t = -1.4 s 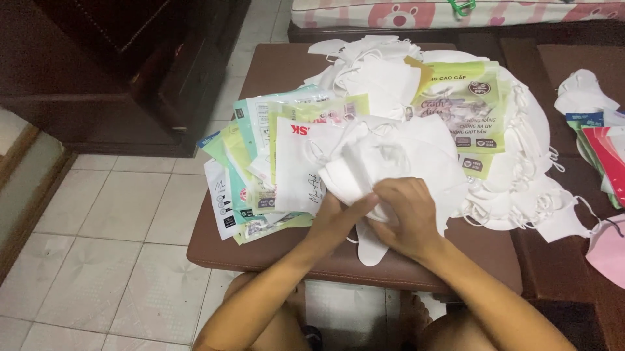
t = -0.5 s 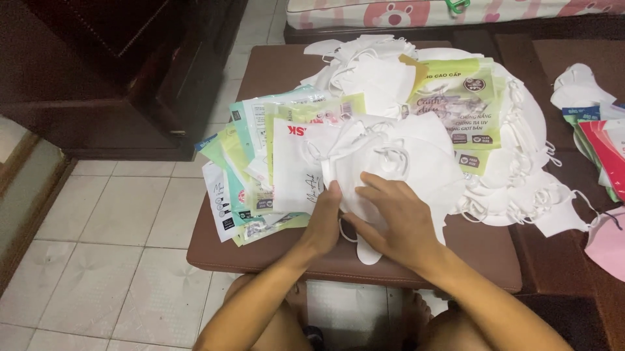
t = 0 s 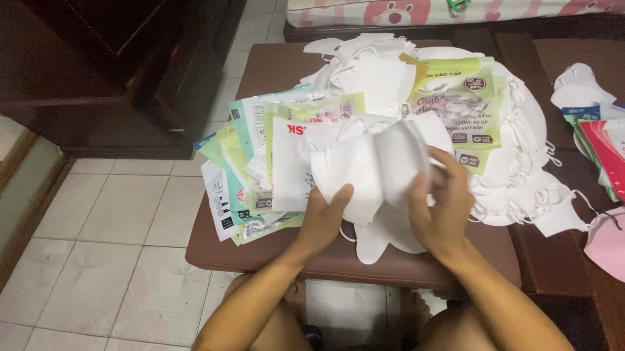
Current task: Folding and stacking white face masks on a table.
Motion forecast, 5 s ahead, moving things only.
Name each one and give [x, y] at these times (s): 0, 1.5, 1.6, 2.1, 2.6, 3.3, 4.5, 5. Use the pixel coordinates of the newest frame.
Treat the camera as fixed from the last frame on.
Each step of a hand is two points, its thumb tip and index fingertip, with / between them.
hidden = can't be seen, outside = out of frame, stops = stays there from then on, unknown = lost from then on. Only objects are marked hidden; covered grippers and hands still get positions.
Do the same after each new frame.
stack of folded white masks: [366, 175] [354, 181] [355, 181] [349, 184] [354, 180] [383, 201] [375, 200] [371, 219]
left hand: [355, 180]/[353, 192] [340, 183]/[359, 199] [340, 184]/[361, 203] [344, 173]/[361, 173] [348, 176]/[347, 183] [369, 201]/[370, 183] [369, 196]/[363, 189] [372, 194]/[358, 208]
right hand: [423, 174]/[435, 148] [358, 212]/[361, 165] [357, 214]/[357, 166] [362, 211]/[353, 174] [378, 193]/[398, 169] [379, 194]/[392, 182] [378, 193]/[393, 198] [377, 212]/[377, 217]

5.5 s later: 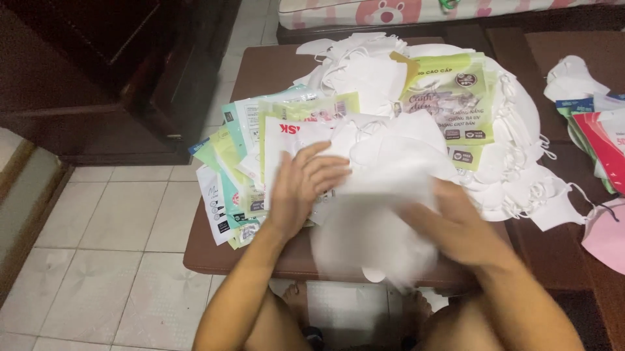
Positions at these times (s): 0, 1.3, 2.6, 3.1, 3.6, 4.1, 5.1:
stack of folded white masks: [373, 232] [422, 157] [404, 193] [420, 191] [373, 202] [381, 206] [376, 220]
white 9A MASK plastic bag: [293, 146] [308, 166] [376, 146] [334, 91] [342, 140] [322, 135] [340, 136]
left hand: [282, 151]/[328, 143] [271, 165]/[260, 165] [315, 147]/[310, 141] [291, 128]/[298, 129] [376, 213]/[365, 168] [363, 204]/[355, 167] [353, 202]/[368, 174]
right hand: [401, 212]/[396, 214] [435, 153]/[434, 147] [413, 190]/[413, 185] [434, 186]/[436, 176] [383, 197]/[377, 192] [394, 204]/[388, 196] [399, 224]/[372, 210]

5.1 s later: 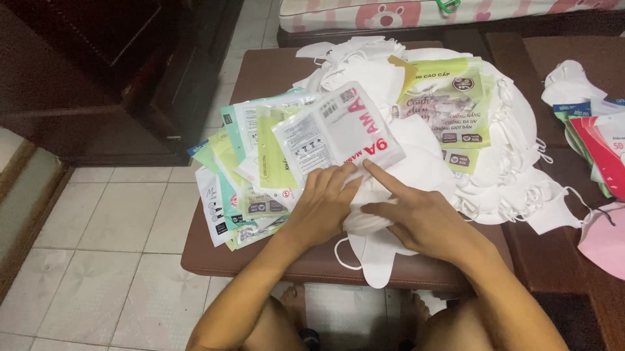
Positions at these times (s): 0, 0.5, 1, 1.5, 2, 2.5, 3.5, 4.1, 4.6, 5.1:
stack of folded white masks: [373, 220] [380, 214] [395, 167] [385, 170] [374, 171] [363, 165] [371, 192] [375, 193] [360, 163] [381, 183]
white 9A MASK plastic bag: [337, 137] [319, 137] [310, 137] [320, 148] [338, 151] [348, 153] [368, 194] [373, 197] [357, 159] [383, 178]
left hand: [351, 202]/[365, 175] [345, 185]/[352, 157] [344, 183]/[353, 157] [354, 205]/[375, 169] [363, 225]/[374, 173] [374, 238]/[397, 192] [355, 212]/[338, 182] [363, 220]/[348, 190] [344, 199]/[329, 171] [305, 185]/[307, 160]
right hand: [396, 224]/[369, 210] [388, 209]/[376, 196] [403, 168]/[413, 163] [381, 174]/[392, 165] [373, 187]/[396, 171] [380, 183]/[383, 166] [388, 208]/[391, 184] [395, 197]/[397, 166] [414, 178]/[417, 169] [436, 172]/[456, 142]

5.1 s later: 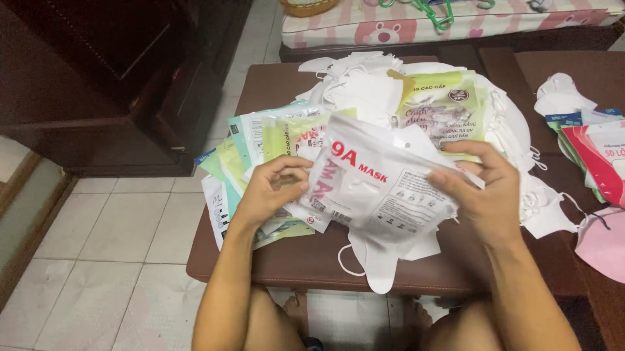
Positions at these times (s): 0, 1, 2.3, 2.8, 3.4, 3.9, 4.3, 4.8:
stack of folded white masks: [381, 185] [379, 209] hidden hidden hidden hidden hidden hidden
white 9A MASK plastic bag: [383, 180] [379, 207] hidden hidden hidden hidden hidden hidden
white face mask: hidden hidden [402, 160] [381, 161] [467, 131] stops
small bunch of folded white masks: hidden hidden hidden [331, 161] [352, 153] [309, 128] [312, 130] [324, 158]
white face mask: hidden hidden hidden hidden [394, 163] [383, 175] [337, 158] [365, 152]
left hand: [308, 187]/[310, 163] [346, 187]/[342, 184] [311, 179]/[304, 159] [314, 181]/[311, 167] [347, 160]/[333, 147] [298, 127]/[298, 123] [317, 124]/[318, 131] [335, 145]/[328, 140]
right hand: [433, 174]/[452, 146] [424, 167]/[420, 175] unknown

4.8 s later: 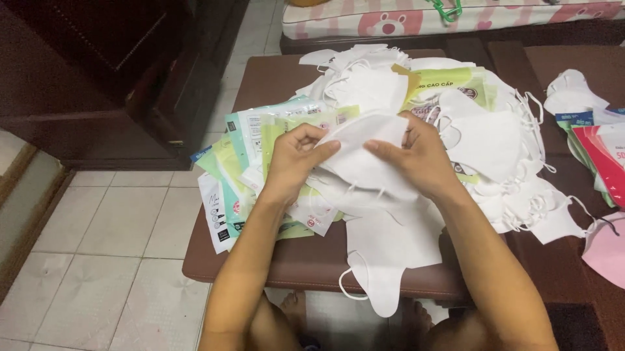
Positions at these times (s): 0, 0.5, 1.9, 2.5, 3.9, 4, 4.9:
small bunch of folded white masks: [327, 161] [322, 141] [272, 145] [278, 151] [294, 152] [302, 155] [291, 158]
white face mask: [369, 154] [471, 101] [493, 116] hidden hidden hidden hidden
handful of loose white masks: [371, 90] [371, 90] [367, 90] [384, 49] hidden hidden hidden
white face mask: hidden hidden hidden hidden [395, 143] [391, 159] [400, 169]
left hand: [339, 147]/[331, 142] [305, 152]/[307, 129] [258, 150]/[252, 136] [263, 155]/[263, 139] [273, 155]/[284, 145] [280, 157]/[291, 149] [280, 158]/[277, 139]
right hand: [367, 150]/[374, 134] [486, 99]/[503, 81] [403, 94]/[408, 74] [401, 37]/[412, 32] [423, 116]/[423, 115] [400, 138]/[400, 131] [419, 161]/[424, 141]

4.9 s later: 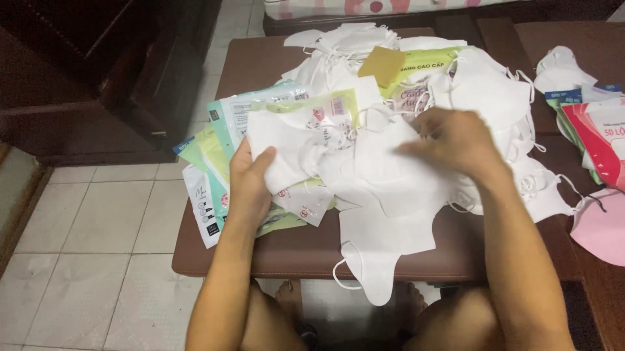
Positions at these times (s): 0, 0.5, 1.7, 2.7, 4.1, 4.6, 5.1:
small bunch of folded white masks: [283, 148] [280, 139] [333, 179] [334, 176] [266, 143] [268, 145] [290, 167]
white face mask: [395, 156] [405, 131] [345, 176] hidden hidden hidden hidden
white face mask: hidden hidden hidden hidden [346, 76] [394, 54] [316, 138]
left hand: [271, 149]/[268, 129] [268, 144]/[269, 127] [319, 166]/[329, 158] [320, 163]/[317, 154] [244, 143]/[246, 127] [246, 140]/[246, 126] [284, 151]/[293, 136]
right hand: [415, 147]/[419, 127] [417, 132]/[430, 100] [337, 171]/[348, 167] [351, 143]/[369, 107] [371, 91]/[368, 77] [411, 55]/[421, 44] [329, 174]/[315, 156]

